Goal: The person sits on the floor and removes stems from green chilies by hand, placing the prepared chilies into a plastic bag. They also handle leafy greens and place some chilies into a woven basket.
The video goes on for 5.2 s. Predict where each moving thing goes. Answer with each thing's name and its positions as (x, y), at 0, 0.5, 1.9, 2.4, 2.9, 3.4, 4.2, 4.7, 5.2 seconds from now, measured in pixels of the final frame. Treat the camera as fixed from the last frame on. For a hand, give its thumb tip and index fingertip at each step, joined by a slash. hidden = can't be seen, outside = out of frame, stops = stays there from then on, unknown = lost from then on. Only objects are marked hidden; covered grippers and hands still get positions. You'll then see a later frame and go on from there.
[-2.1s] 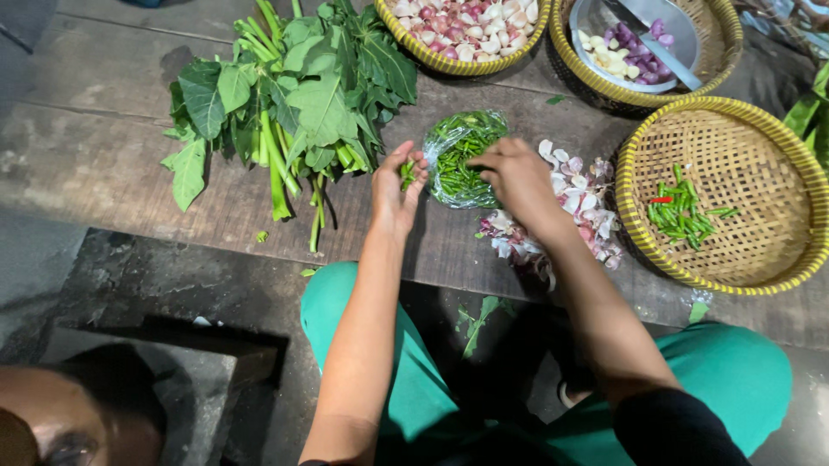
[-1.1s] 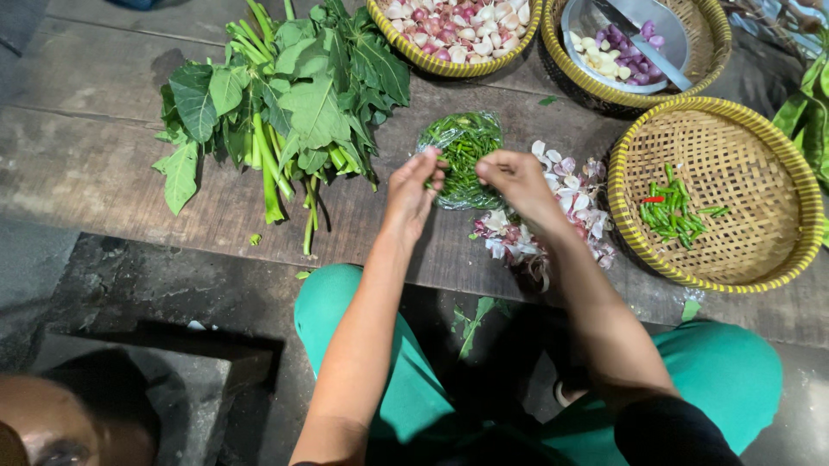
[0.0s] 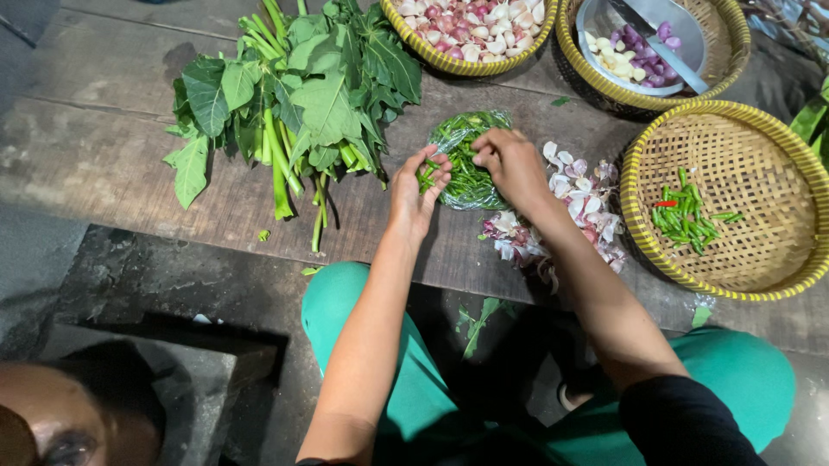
handful of green chilies: (426, 175) (457, 187) (428, 176) (448, 171) (435, 175) (427, 175) (440, 169) (459, 183) (465, 197)
left hand: (421, 153)/(436, 148) (464, 161)/(472, 159) (422, 153)/(437, 149) (467, 162)/(474, 156) (434, 152)/(443, 147) (423, 154)/(434, 143) (463, 161)/(461, 147) (471, 164)/(476, 169) (476, 174)/(481, 176)
right hand: (477, 155)/(475, 149) (482, 154)/(481, 147) (473, 163)/(475, 157) (489, 159)/(492, 151) (518, 186)/(514, 182) (516, 159)/(508, 151) (473, 157)/(466, 146) (495, 167)/(495, 172) (522, 209)/(521, 219)

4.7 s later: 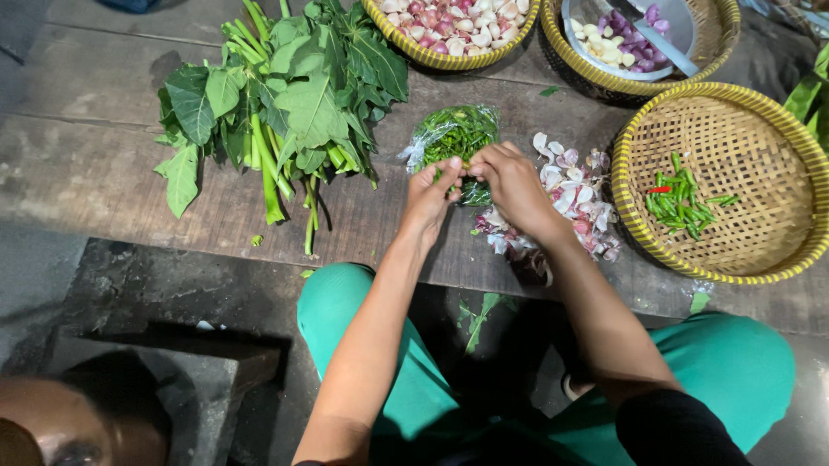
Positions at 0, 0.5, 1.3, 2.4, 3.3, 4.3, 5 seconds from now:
handful of green chilies: (446, 183) (452, 196) (429, 182) (540, 182) hidden hidden hidden
left hand: (456, 163)/(462, 168) (462, 173)/(467, 174) (428, 159)/(440, 154) (546, 164)/(558, 155) (569, 148)/(582, 140) (417, 161)/(425, 151) (452, 163)/(452, 152)
right hand: (478, 165)/(479, 170) (508, 206)/(507, 216) (462, 153)/(467, 150) (640, 207)/(642, 184) (688, 213)/(687, 193) (460, 194)/(460, 178) (470, 145)/(463, 143)

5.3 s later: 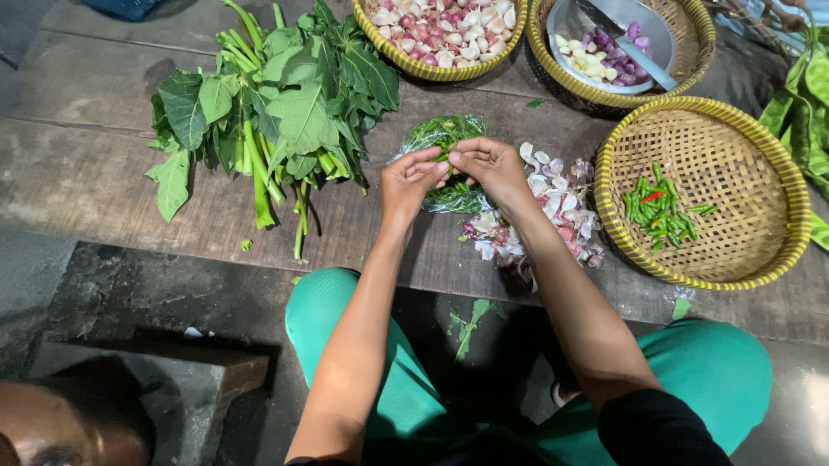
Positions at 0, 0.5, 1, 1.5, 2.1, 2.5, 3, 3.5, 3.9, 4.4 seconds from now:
handful of green chilies: (443, 159) (453, 170) (456, 174) (458, 177) (396, 168) (409, 173) hidden hidden hidden (432, 173)
left hand: (443, 167)/(440, 151) (449, 168)/(447, 157) (453, 164)/(454, 155) (452, 171)/(458, 164) (389, 158)/(394, 150) (408, 159)/(417, 145) (440, 164)/(440, 151) (436, 160)/(433, 145) (441, 151)/(444, 150) (435, 151)/(443, 152)
right hand: (454, 157)/(452, 149) (462, 162)/(461, 159) (464, 158)/(460, 160) (479, 172)/(475, 172) (534, 190)/(528, 186) (443, 158)/(457, 147) (468, 144)/(468, 141) (475, 140)/(477, 131) (458, 155)/(457, 148) (484, 163)/(478, 160)

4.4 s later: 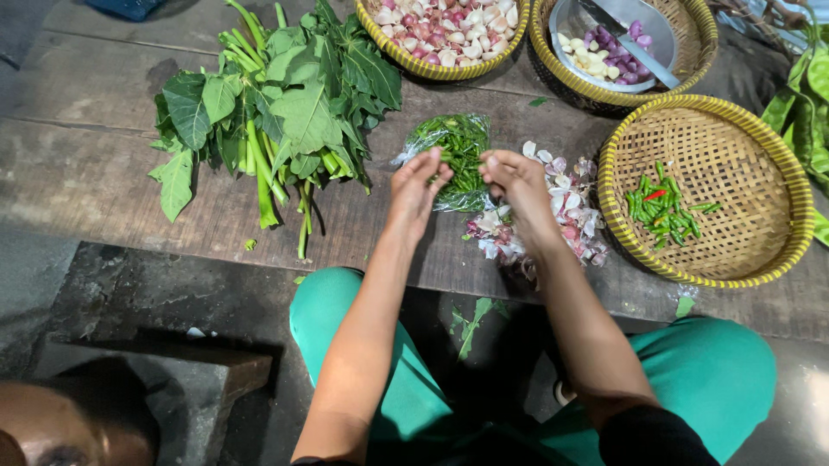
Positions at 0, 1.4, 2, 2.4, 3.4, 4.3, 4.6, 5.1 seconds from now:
handful of green chilies: (434, 175) (432, 198) (445, 204) (453, 214) (395, 186) (427, 173) (432, 177) (446, 183)
left hand: (437, 153)/(445, 153) (438, 166)/(439, 158) (452, 171)/(462, 175) (459, 184)/(468, 188) (389, 164)/(400, 155) (450, 163)/(452, 160) (459, 168)/(456, 165) (471, 177)/(472, 176)
right hand: (486, 165)/(480, 162) (452, 155)/(455, 153) (471, 178)/(470, 182) (483, 198)/(482, 204) (428, 169)/(435, 167) (457, 166)/(457, 158) (465, 175)/(465, 169) (476, 183)/(470, 184)

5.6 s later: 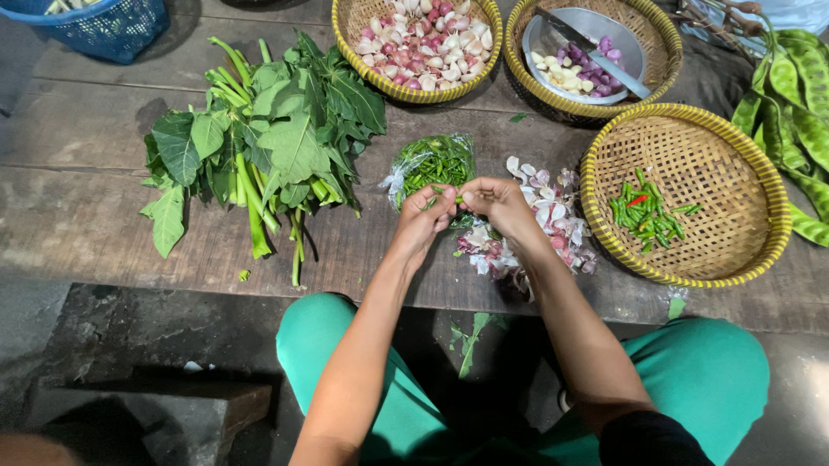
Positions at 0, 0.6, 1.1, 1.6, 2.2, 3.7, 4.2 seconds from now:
handful of green chilies: (433, 202) (390, 197) (392, 200) (407, 205) (411, 205) (401, 203) (418, 196)
left hand: (451, 191)/(456, 194) (384, 177)/(392, 176) (384, 179)/(403, 175) (407, 179)/(419, 171) (408, 175)/(418, 180) (398, 180)/(407, 169) (430, 178)/(436, 177)
right hand: (464, 196)/(459, 197) (534, 206)/(517, 201) (433, 174)/(441, 161) (449, 162)/(446, 152) (470, 196)/(463, 193) (435, 166)/(438, 162) (438, 170)/(437, 169)

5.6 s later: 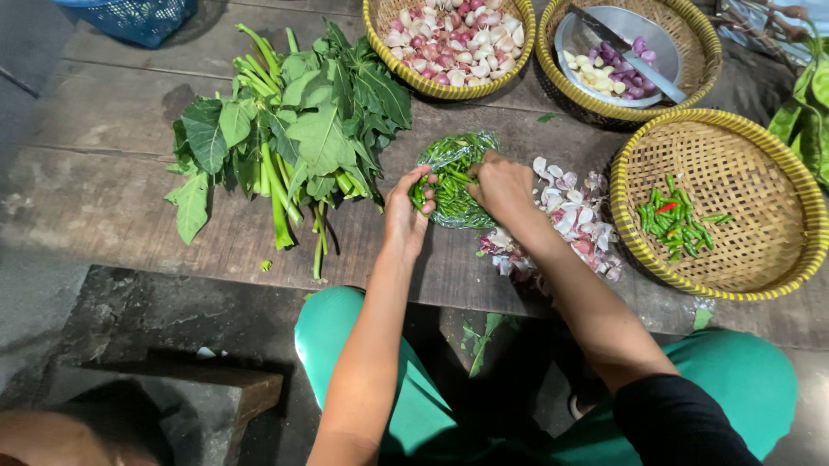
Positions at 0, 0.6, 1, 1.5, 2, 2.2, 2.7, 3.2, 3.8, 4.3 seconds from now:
handful of green chilies: (420, 192) (421, 185) (427, 189) (490, 217) (471, 207) (496, 199) (636, 173) hidden hidden hidden
left hand: (416, 173)/(428, 168) (438, 168)/(443, 167) (421, 168)/(432, 172) (497, 188)/(506, 203) (472, 181)/(489, 181) (496, 177)/(513, 175) (645, 135)/(663, 139) (617, 153)/(636, 146) (438, 165)/(446, 155) (428, 167)/(436, 155)
right hand: (470, 189)/(474, 175) (453, 172)/(449, 163) (463, 179)/(459, 181) (506, 169)/(505, 173) (571, 210)/(552, 189) (626, 204)/(619, 182) (727, 212)/(734, 190) (696, 210)/(699, 190) (533, 207)/(527, 192) (462, 199)/(461, 185)

